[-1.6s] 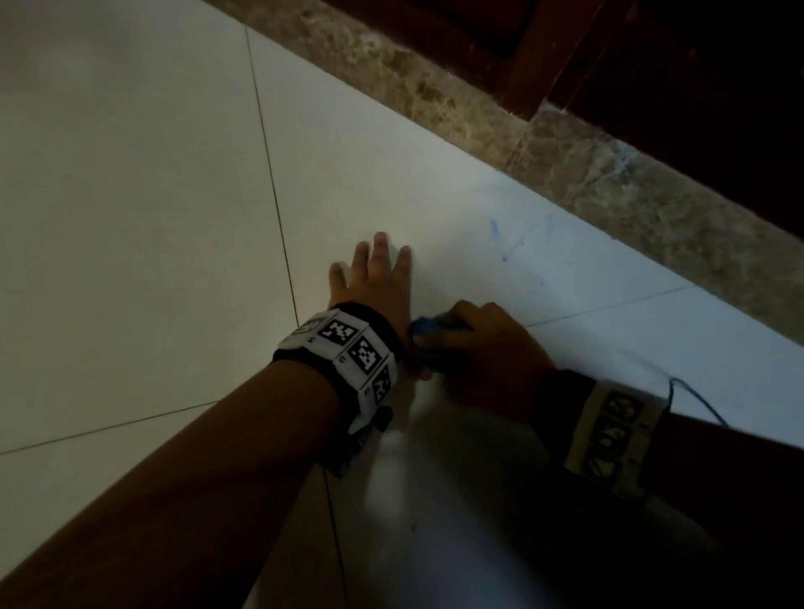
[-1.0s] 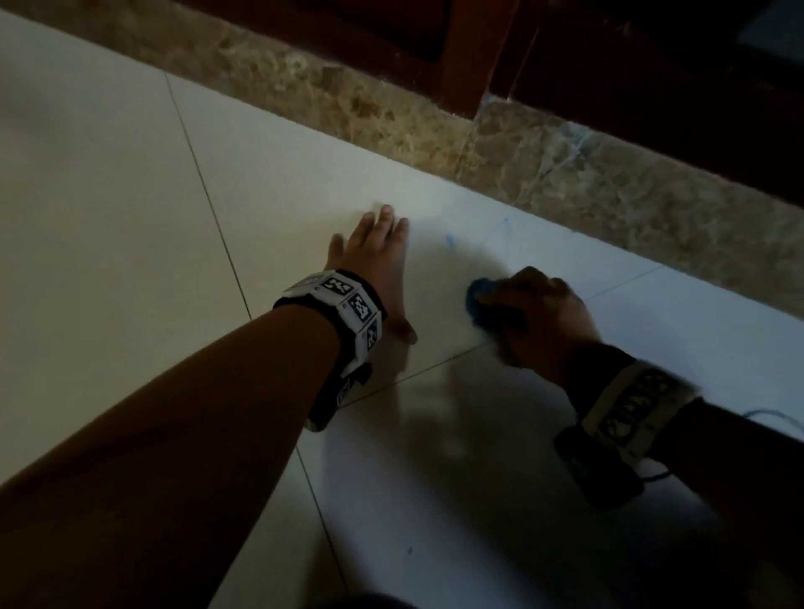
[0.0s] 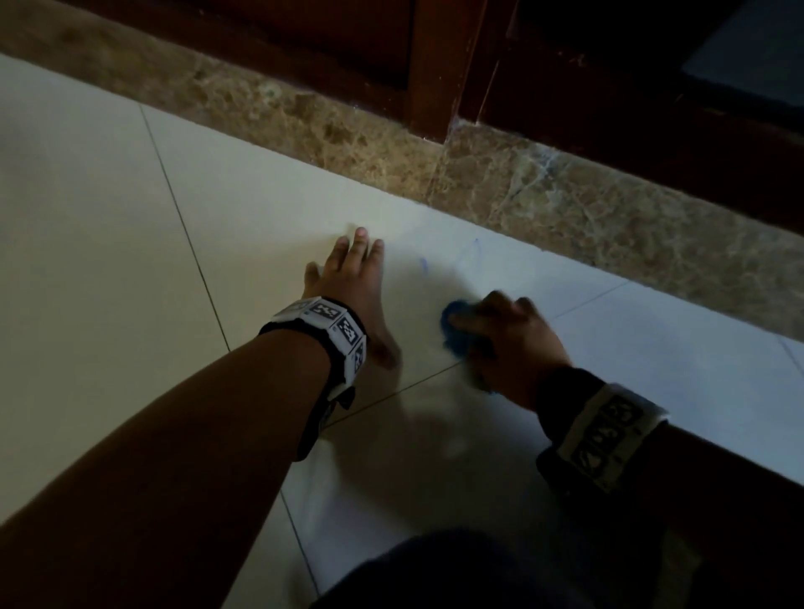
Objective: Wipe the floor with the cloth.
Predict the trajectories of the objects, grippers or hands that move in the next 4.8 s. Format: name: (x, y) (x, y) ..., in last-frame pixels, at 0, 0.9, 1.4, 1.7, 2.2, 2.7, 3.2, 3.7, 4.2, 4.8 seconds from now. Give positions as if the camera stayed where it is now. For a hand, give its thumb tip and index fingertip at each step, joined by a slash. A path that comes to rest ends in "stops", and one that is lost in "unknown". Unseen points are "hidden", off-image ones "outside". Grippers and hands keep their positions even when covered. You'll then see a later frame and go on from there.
blue cloth: (461, 329) (480, 341) (473, 325) (471, 308) (466, 331) (457, 300) (470, 255) (462, 251) (463, 248) (420, 329)
right hand: (467, 339)/(450, 309) (488, 351)/(466, 333) (472, 335)/(459, 324) (473, 316)/(456, 291) (461, 335)/(448, 309) (468, 292)/(448, 275) (474, 248)/(455, 232) (468, 254)/(451, 233) (464, 253)/(452, 236) (425, 334)/(408, 319)

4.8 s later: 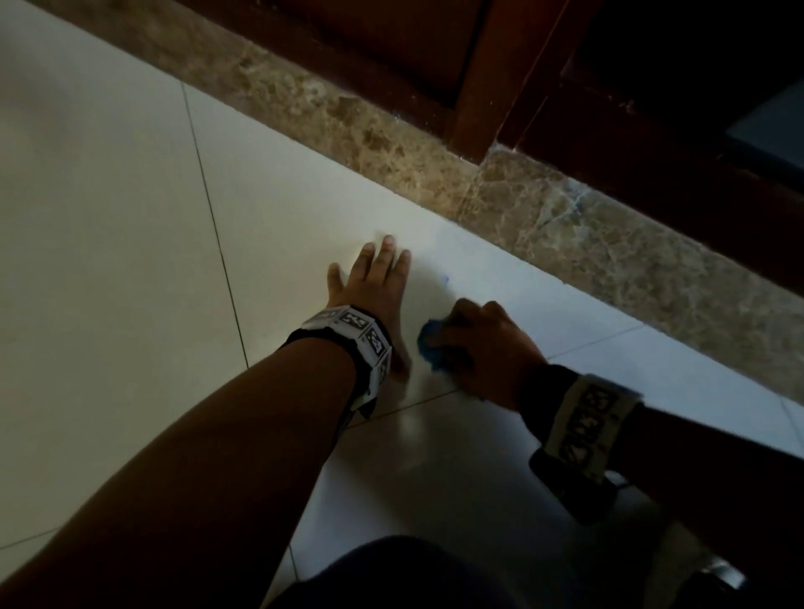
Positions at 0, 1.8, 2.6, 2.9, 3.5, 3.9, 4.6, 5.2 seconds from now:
blue cloth: (437, 345) (411, 239) (439, 309) (407, 346) (450, 388) (500, 342) (456, 304) (289, 438)
left hand: (409, 373)/(402, 249) (370, 377)/(354, 254) (374, 377)/(354, 253) (375, 376)/(354, 251) (375, 379)/(355, 252) (373, 380)/(353, 251) (374, 398)/(341, 293) outside/(175, 567)
right hand: (442, 351)/(425, 334) (411, 247)/(396, 222) (447, 309)/(427, 286) (414, 359)/(392, 332) (459, 400)/(442, 381) (486, 368)/(490, 360) (460, 300)/(439, 274) (300, 445)/(267, 433)

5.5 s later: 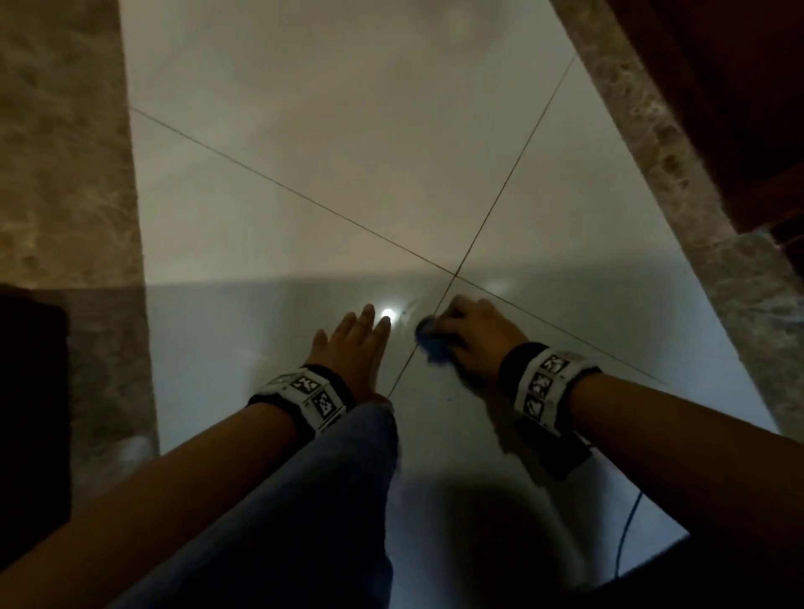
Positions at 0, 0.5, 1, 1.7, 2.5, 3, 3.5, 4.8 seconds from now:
blue cloth: (435, 339) (415, 282) (425, 292) (433, 312) (419, 352) (443, 308) (436, 274) (463, 281)
left hand: (394, 407)/(383, 313) (382, 397)/(369, 303) (379, 383)/(370, 301) (382, 369)/(391, 278) (378, 354)/(385, 261) (377, 350)/(385, 254) (376, 348)/(384, 252) (383, 345)/(385, 252)
right hand: (441, 337)/(425, 317) (412, 299)/(408, 281) (437, 288)/(421, 269) (440, 308)/(425, 288) (426, 354)/(408, 336) (449, 318)/(434, 302) (440, 284)/(428, 268) (470, 285)/(458, 273)

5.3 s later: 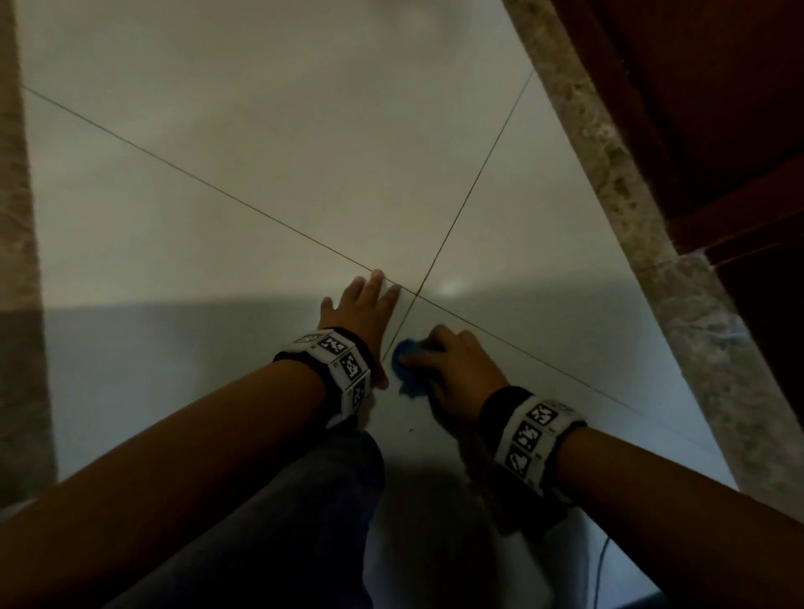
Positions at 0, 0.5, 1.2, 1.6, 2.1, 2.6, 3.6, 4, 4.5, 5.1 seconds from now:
blue cloth: (412, 367) (411, 435) (425, 343) (394, 296) (368, 282) (351, 316) (419, 286) (477, 278) (576, 313) (407, 294)
left hand: (384, 384)/(392, 281) (372, 376)/(385, 276) (374, 374)/(386, 276) (344, 360)/(327, 265) (335, 364)/(315, 263) (335, 364)/(315, 259) (334, 366)/(316, 256) (355, 360)/(350, 257) (356, 361)/(350, 256) (328, 331)/(307, 257)
right hand: (422, 373)/(400, 346) (433, 411)/(408, 403) (420, 369)/(407, 342) (394, 298)/(379, 286) (373, 297)/(354, 270) (356, 324)/(340, 300) (429, 304)/(413, 270) (481, 283)/(479, 266) (585, 312)/(590, 285) (420, 277)/(411, 268)

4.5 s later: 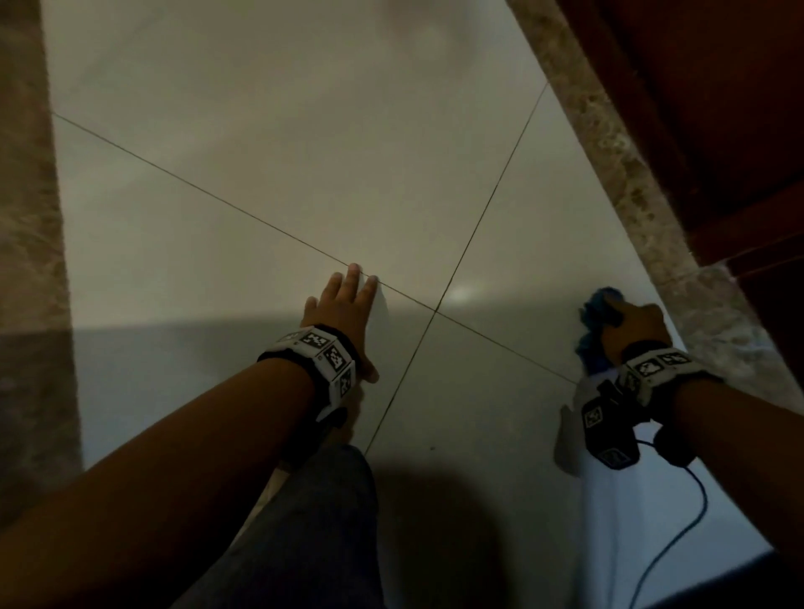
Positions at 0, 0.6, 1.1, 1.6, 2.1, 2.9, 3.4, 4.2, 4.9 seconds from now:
blue cloth: (597, 326) (427, 311) (432, 290) (376, 83) outside hidden hidden hidden hidden
left hand: (376, 378)/(369, 273) (350, 349)/(328, 275) (373, 295)/(326, 223) (321, 131)/(284, 181) unknown
right hand: (606, 326)/(610, 298) (440, 294)/(431, 285) (448, 260)/(459, 253) (422, 23)/outside outside unknown

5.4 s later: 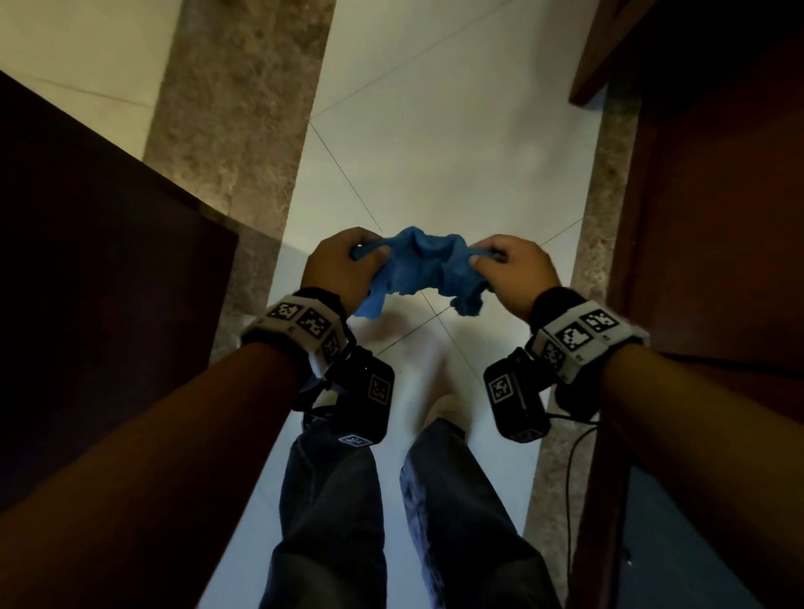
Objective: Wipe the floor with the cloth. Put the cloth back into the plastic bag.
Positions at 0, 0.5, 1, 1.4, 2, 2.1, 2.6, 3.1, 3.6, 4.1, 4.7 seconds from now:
blue cloth: (423, 265) (430, 258) (473, 251) (595, 209) outside outside hidden hidden hidden hidden hidden
left hand: (380, 246)/(386, 250) (412, 273)/(430, 249) (422, 262)/(443, 254) (562, 215)/(560, 173) outside outside unknown
right hand: (472, 257)/(464, 257) (419, 287)/(426, 246) (504, 234)/(489, 199) (632, 180)/(658, 134) outside outside unknown

